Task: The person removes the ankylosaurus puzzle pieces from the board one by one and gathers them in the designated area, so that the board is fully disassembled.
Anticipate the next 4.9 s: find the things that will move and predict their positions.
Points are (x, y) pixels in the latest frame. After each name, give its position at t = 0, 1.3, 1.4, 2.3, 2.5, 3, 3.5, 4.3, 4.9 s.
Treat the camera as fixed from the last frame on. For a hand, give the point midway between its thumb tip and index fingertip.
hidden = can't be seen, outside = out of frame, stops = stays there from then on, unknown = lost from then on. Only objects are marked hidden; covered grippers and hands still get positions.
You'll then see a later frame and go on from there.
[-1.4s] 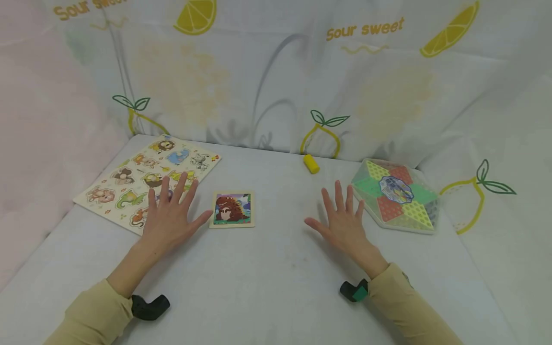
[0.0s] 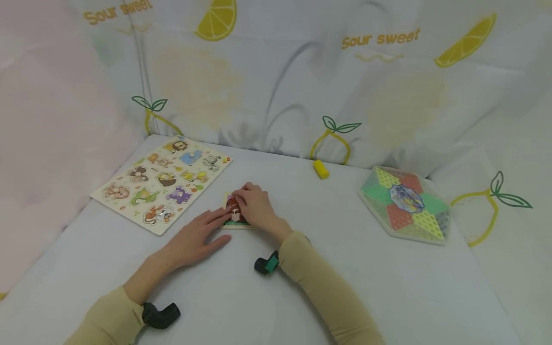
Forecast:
red and purple corner jigsaw piece: (232, 200) (232, 199) (232, 199) (237, 197) (246, 191) (288, 192) (286, 198) stops
right hand: (229, 197) (227, 198) (227, 197) (231, 192) (238, 187) (281, 187) (282, 195) stops

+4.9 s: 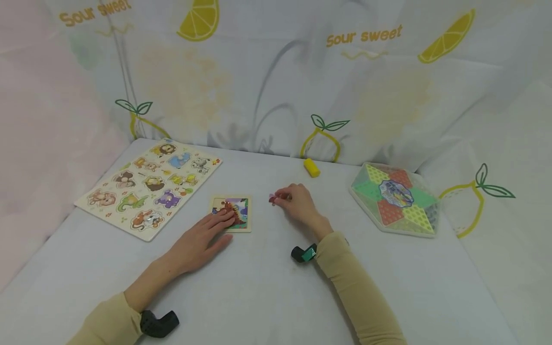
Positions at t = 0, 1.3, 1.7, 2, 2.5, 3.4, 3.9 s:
right hand: (271, 199) (269, 199) (265, 194) (236, 197) (227, 203) stops

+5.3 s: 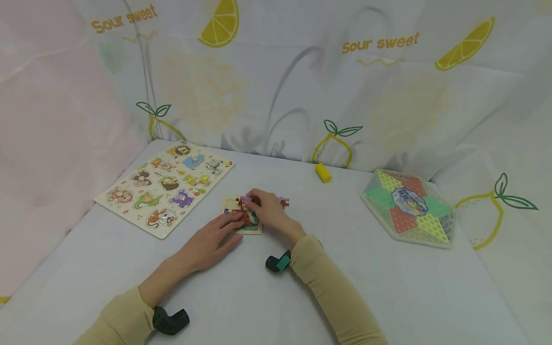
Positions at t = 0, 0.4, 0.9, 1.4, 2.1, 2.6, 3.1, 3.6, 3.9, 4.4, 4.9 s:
red and lilac edge jigsaw piece: (244, 200) (247, 197) (288, 190) (304, 195) (301, 202) stops
right hand: (240, 202) (244, 198) (284, 188) (300, 192) (297, 199) stops

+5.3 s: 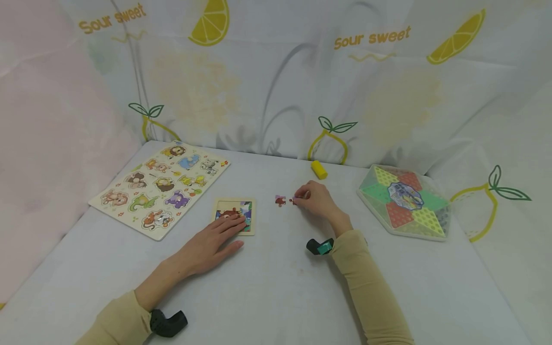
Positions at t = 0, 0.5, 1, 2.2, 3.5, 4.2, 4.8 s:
right hand: (290, 199) (290, 199) (267, 194) (242, 205) stops

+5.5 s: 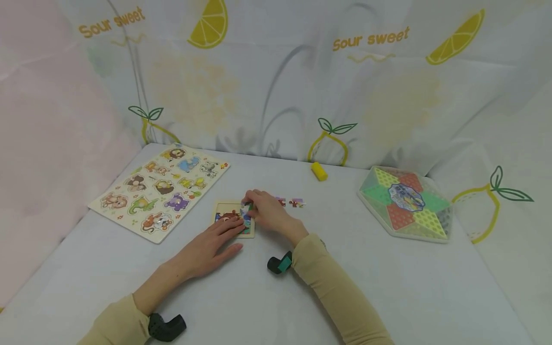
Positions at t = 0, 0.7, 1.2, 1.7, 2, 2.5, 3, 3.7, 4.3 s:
white and green corner jigsaw piece: (246, 208) (246, 207) (265, 186) (317, 186) (319, 195) (316, 202) stops
right hand: (240, 208) (240, 206) (260, 186) (312, 184) (316, 193) (313, 200) stops

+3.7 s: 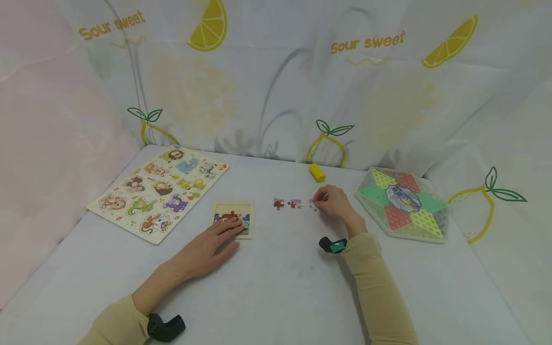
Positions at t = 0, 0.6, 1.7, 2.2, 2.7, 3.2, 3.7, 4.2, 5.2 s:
left hand: (236, 237) (219, 233) (216, 231) stops
right hand: (310, 203) (310, 202) (310, 202) (298, 196) (231, 206) (220, 210) stops

